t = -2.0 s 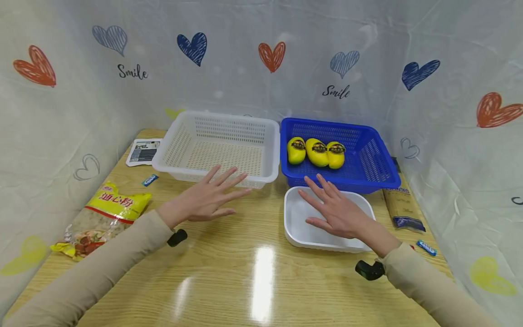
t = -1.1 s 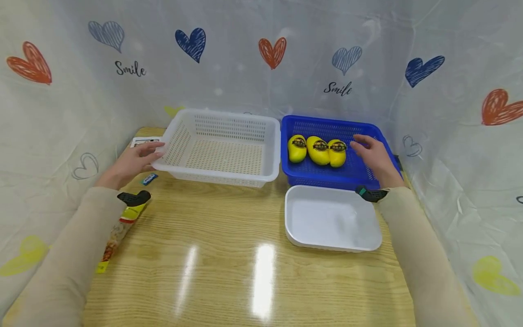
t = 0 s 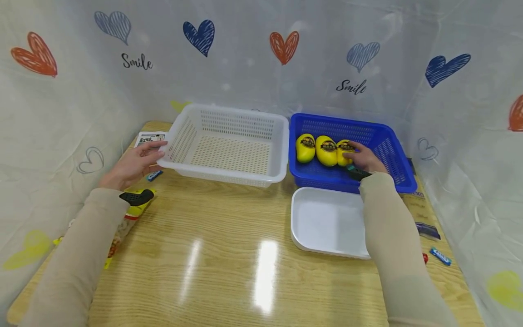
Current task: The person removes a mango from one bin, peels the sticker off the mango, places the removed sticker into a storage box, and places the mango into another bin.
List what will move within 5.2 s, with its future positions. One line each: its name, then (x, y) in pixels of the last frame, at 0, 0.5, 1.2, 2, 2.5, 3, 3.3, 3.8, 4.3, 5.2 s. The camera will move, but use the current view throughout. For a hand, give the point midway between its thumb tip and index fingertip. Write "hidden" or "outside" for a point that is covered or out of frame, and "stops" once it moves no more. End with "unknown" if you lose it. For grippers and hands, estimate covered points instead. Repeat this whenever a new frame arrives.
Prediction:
yellow mango: (346, 153) (349, 154) (331, 154) (247, 219) (246, 213) stops
black and gold sticker: (346, 146) (349, 147) (332, 145) (244, 211) stops
left hand: (162, 147) (162, 147) (162, 148) (163, 149) (163, 148) (162, 147) (162, 140) (238, 207) (246, 210) (247, 210)
right hand: (345, 148) (347, 147) (332, 148) (243, 214) (243, 208) (245, 208) (253, 201) (257, 200) (253, 204) (249, 207)

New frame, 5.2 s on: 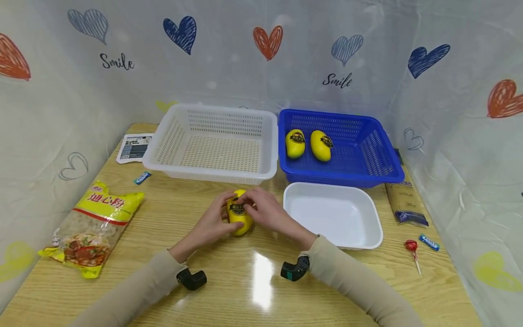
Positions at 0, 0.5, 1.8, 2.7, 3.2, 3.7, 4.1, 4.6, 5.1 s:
black and gold sticker: (237, 208) (244, 192) (300, 209) stops
right hand: (240, 206) (249, 192) (301, 208) (300, 211) (298, 213) (281, 204) (252, 211) (240, 210) (236, 214)

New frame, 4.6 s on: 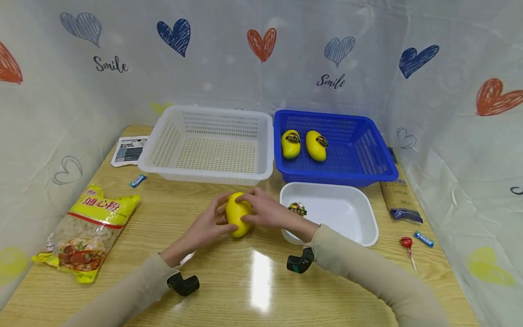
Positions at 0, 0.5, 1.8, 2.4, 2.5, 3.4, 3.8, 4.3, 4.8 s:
yellow mango: (239, 214) (241, 217) (249, 158) (230, 160) (232, 160) (236, 161) stops
left hand: (232, 210) (225, 209) (150, 155) stops
right hand: (236, 211) (232, 215) (244, 152) (224, 154) (224, 157) (245, 141) (302, 140) (330, 140) (320, 138)

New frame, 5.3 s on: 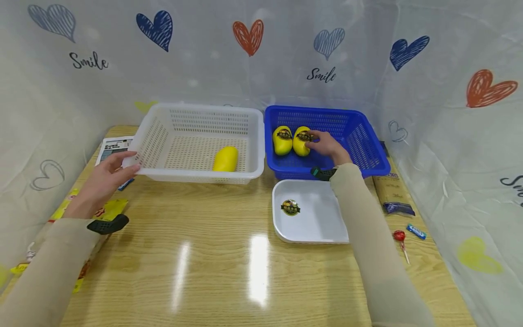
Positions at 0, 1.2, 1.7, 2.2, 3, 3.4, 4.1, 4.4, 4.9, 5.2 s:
yellow mango: (302, 142) (309, 146) (317, 141) (303, 150) (236, 233) (229, 226) (228, 227) (233, 225) (237, 224) (232, 225)
black and gold sticker: (305, 136) (307, 139) (315, 135) (305, 146) (235, 231) (228, 223) (230, 222) (235, 219) (244, 217) (232, 219)
left hand: (133, 159) (133, 159) (133, 158) (132, 158) (133, 159) (132, 160) (128, 160) (189, 210) (238, 225) (235, 223)
right hand: (305, 138) (304, 141) (314, 136) (303, 146) (232, 232) (223, 225) (223, 223) (235, 207) (243, 198) (240, 206)

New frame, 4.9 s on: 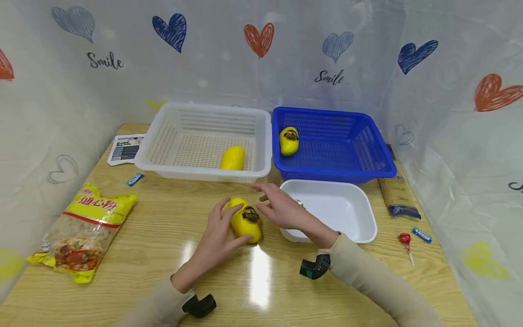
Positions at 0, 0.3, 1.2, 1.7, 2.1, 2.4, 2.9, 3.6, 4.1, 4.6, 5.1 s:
black and gold sticker: (251, 214) (240, 216) (241, 219) (242, 211) (283, 195) (307, 203) (316, 208) stops
right hand: (251, 196) (248, 204) (243, 214) (247, 208) (279, 193) (302, 199) (312, 206) (313, 208) stops

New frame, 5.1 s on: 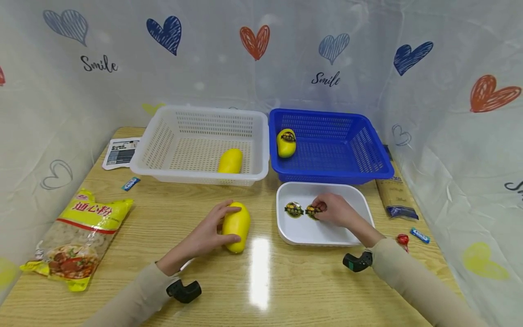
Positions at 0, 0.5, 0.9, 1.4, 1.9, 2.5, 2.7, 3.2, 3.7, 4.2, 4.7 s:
yellow mango: (236, 227) (238, 228) (237, 228) (245, 230) (233, 231) (231, 225) (226, 201) (236, 152) (230, 154) (208, 154) (201, 160)
left hand: (239, 224) (240, 227) (239, 227) (236, 220) (163, 157) (140, 155) stops
right hand: (313, 212) (313, 213) (312, 213) (289, 198) (233, 227) (221, 224) (220, 198) (229, 144) (223, 145) (202, 147) (193, 156)

